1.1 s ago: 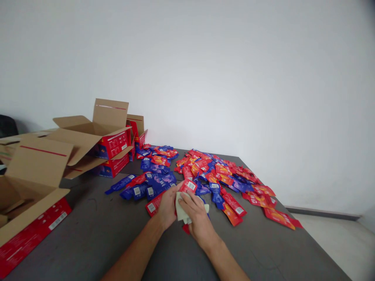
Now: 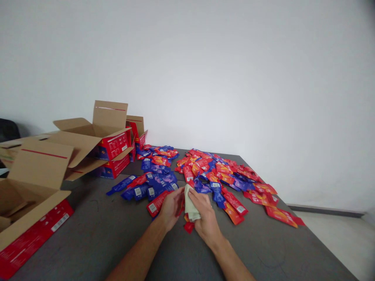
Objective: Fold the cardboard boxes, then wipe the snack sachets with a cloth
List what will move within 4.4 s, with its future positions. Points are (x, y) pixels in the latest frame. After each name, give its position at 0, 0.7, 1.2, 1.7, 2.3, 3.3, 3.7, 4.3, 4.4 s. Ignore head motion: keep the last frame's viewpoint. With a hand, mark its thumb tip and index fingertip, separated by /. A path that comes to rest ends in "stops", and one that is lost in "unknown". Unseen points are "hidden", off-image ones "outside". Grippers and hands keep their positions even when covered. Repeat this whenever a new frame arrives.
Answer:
pale green cloth: (191, 205) (187, 212) (206, 200) (203, 201) (202, 201) (195, 202) (192, 205) (187, 212) (187, 213)
red snack sachet: (182, 201) (187, 196) (167, 193) (161, 196) stops
red snack sachet: (189, 224) (189, 224) (189, 224) (194, 216) hidden (185, 201) (186, 197) (186, 192) (186, 192)
blue snack sachet: (202, 213) (202, 213) (202, 213) (202, 213) (202, 213) (193, 226) (191, 232) stops
left hand: (185, 191)/(190, 187) (185, 187)/(193, 190) (174, 196)/(178, 186) (193, 209)/(193, 207) unknown
right hand: (193, 211)/(187, 193) (192, 219)/(176, 205) (215, 209)/(203, 188) (211, 209)/(199, 191) (210, 210)/(198, 192) (202, 211)/(191, 192) (200, 215)/(186, 196) (194, 222)/(176, 210) (193, 222)/(176, 212)

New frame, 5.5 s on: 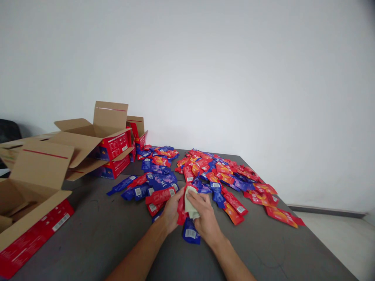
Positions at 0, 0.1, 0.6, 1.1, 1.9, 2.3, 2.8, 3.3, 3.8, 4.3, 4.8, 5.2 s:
pale green cloth: (191, 202) (196, 201) (186, 215) (203, 202) (204, 202) (204, 203) (193, 205) (188, 211) (199, 206) (188, 208) (195, 203) (186, 216)
red snack sachet: (183, 206) (186, 208) (185, 194) (167, 191) (160, 194) stops
blue snack sachet: (190, 230) (190, 230) (190, 230) (190, 230) (193, 225) (186, 203) (186, 204) (187, 192) (184, 195) (184, 194) (188, 210) (184, 194)
left hand: (187, 188)/(194, 189) (188, 189)/(193, 187) (181, 185)/(188, 184) (176, 194)/(178, 184) (194, 224)/(192, 212) (191, 197)/(192, 194) (185, 187)/(195, 188) (183, 185)/(192, 186) (182, 189)/(180, 183) (181, 185)/(190, 187) (188, 190)/(194, 192) (181, 185)/(188, 185)
right hand: (198, 213)/(186, 196) (201, 211)/(191, 192) (191, 222)/(174, 209) (210, 210)/(198, 192) (210, 207)/(201, 191) (210, 208)/(201, 187) (201, 214)/(188, 195) (195, 219)/(179, 207) (207, 212)/(194, 192) (195, 215)/(183, 199) (201, 213)/(189, 193) (191, 224)/(173, 213)

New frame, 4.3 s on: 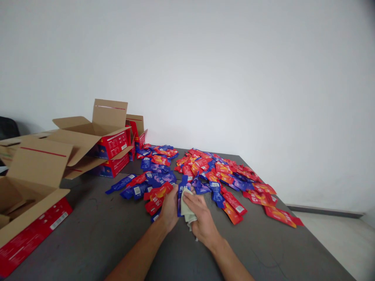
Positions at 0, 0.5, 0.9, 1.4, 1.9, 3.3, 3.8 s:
pale green cloth: (187, 207) (194, 202) (185, 216) (200, 205) (206, 202) (190, 211) (192, 204)
blue snack sachet: (183, 194) (187, 209) (183, 193) (168, 192) (160, 205) stops
blue snack sachet: hidden hidden hidden (199, 185) (199, 185) (184, 192) (186, 203)
left hand: (181, 184)/(189, 186) (187, 189)/(193, 191) (180, 184)/(187, 184) (176, 196)/(179, 188) (192, 189)/(194, 185) (182, 187)/(184, 185) (189, 189)/(192, 188)
right hand: (194, 214)/(182, 198) (200, 212)/(188, 193) (190, 223)/(172, 212) (207, 210)/(195, 193) (212, 206)/(204, 190) (198, 219)/(180, 204) (200, 210)/(188, 193)

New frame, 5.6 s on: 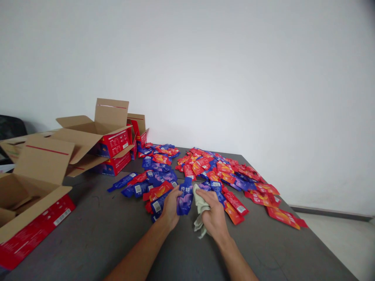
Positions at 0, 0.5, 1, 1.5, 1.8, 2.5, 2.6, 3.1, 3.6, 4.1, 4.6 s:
pale green cloth: (200, 206) (191, 207) (196, 204) (190, 211) (197, 207) (198, 207) (199, 208) (212, 206) (213, 204) (212, 203) (211, 202)
red snack sachet: (159, 191) (159, 191) (159, 191) (159, 191) (159, 191) (149, 195) stops
blue snack sachet: (159, 205) (159, 205) (159, 205) (159, 205) (159, 205) (147, 221) (144, 223) (148, 220) stops
blue snack sachet: (185, 197) (188, 192) (192, 201) (190, 192) (179, 193) (170, 193) (168, 193) (177, 205) stops
blue snack sachet: (204, 187) (204, 187) (204, 187) (204, 187) (204, 187) (204, 187) (204, 187) (204, 187) (203, 190) (199, 199) (196, 195)
red snack sachet: (149, 208) (149, 208) (149, 208) (149, 208) (149, 208) (147, 206) (144, 206) (142, 211) stops
blue snack sachet: (156, 217) (156, 217) (156, 217) (156, 217) (156, 217) (162, 228) (160, 230) hidden hidden hidden hidden
left hand: (185, 192)/(184, 188) (187, 188)/(189, 191) (188, 188)/(194, 188) (188, 196)/(188, 190) (175, 192)/(176, 173) (173, 204)/(177, 190) (171, 203)/(175, 190) (198, 197)/(202, 188) (205, 203)/(203, 196) (198, 205)/(198, 197) (194, 204)/(197, 190)
right hand: (208, 212)/(195, 192) (197, 211)/(187, 193) (204, 211)/(193, 191) (198, 217)/(183, 203) (203, 213)/(190, 197) (205, 210)/(194, 198) (206, 210)/(194, 198) (218, 205)/(210, 192) (219, 202)/(212, 190) (217, 203)/(211, 189) (216, 201)/(211, 187)

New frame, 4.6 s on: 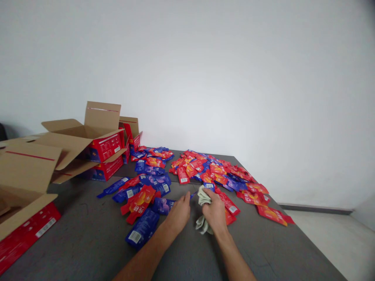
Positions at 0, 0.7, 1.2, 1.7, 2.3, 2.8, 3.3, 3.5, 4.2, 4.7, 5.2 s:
pale green cloth: (203, 203) (183, 210) (181, 212) (187, 206) (187, 203) (179, 212) (185, 206) (188, 206) (218, 207) (220, 206) (201, 196)
blue snack sachet: (189, 197) (183, 189) (181, 190) (178, 194) (180, 202) (182, 190) (172, 186) (159, 185) (158, 194) stops
blue snack sachet: (209, 188) (209, 188) (209, 188) (209, 188) (209, 188) (209, 188) (209, 188) (209, 188) (214, 197) (206, 197) (183, 205)
left hand: (187, 207)/(190, 193) (179, 189)/(181, 184) (180, 190)/(183, 184) (177, 192)/(175, 181) (182, 191)/(186, 189) (180, 186)/(188, 189) (172, 193)/(174, 182) (163, 195)/(166, 186) (208, 197)/(212, 190) (213, 205)/(208, 197) (188, 204)/(189, 192)
right hand: (208, 202)/(203, 189) (188, 213)/(175, 200) (188, 217)/(172, 203) (194, 212)/(183, 193) (196, 212)/(183, 193) (186, 220)/(169, 206) (195, 215)/(180, 199) (196, 214)/(184, 197) (225, 208)/(217, 192) (228, 209)/(219, 192) (207, 203)/(199, 185)

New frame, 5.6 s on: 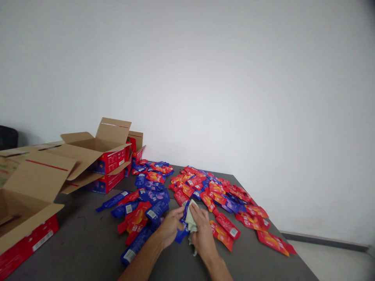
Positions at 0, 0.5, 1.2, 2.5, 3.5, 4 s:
pale green cloth: (192, 218) (186, 229) (192, 225) (185, 231) (223, 236) (230, 236)
blue snack sachet: (183, 222) (185, 213) (183, 214) hidden (171, 225) (171, 225)
left hand: (185, 231)/(193, 209) (180, 229)/(190, 206) (184, 209)/(181, 202) unknown
right hand: (198, 230)/(189, 206) (192, 239)/(176, 222) (198, 231)/(191, 208) (194, 243)/(177, 223) (229, 238)/(221, 218) (238, 241)/(228, 220)

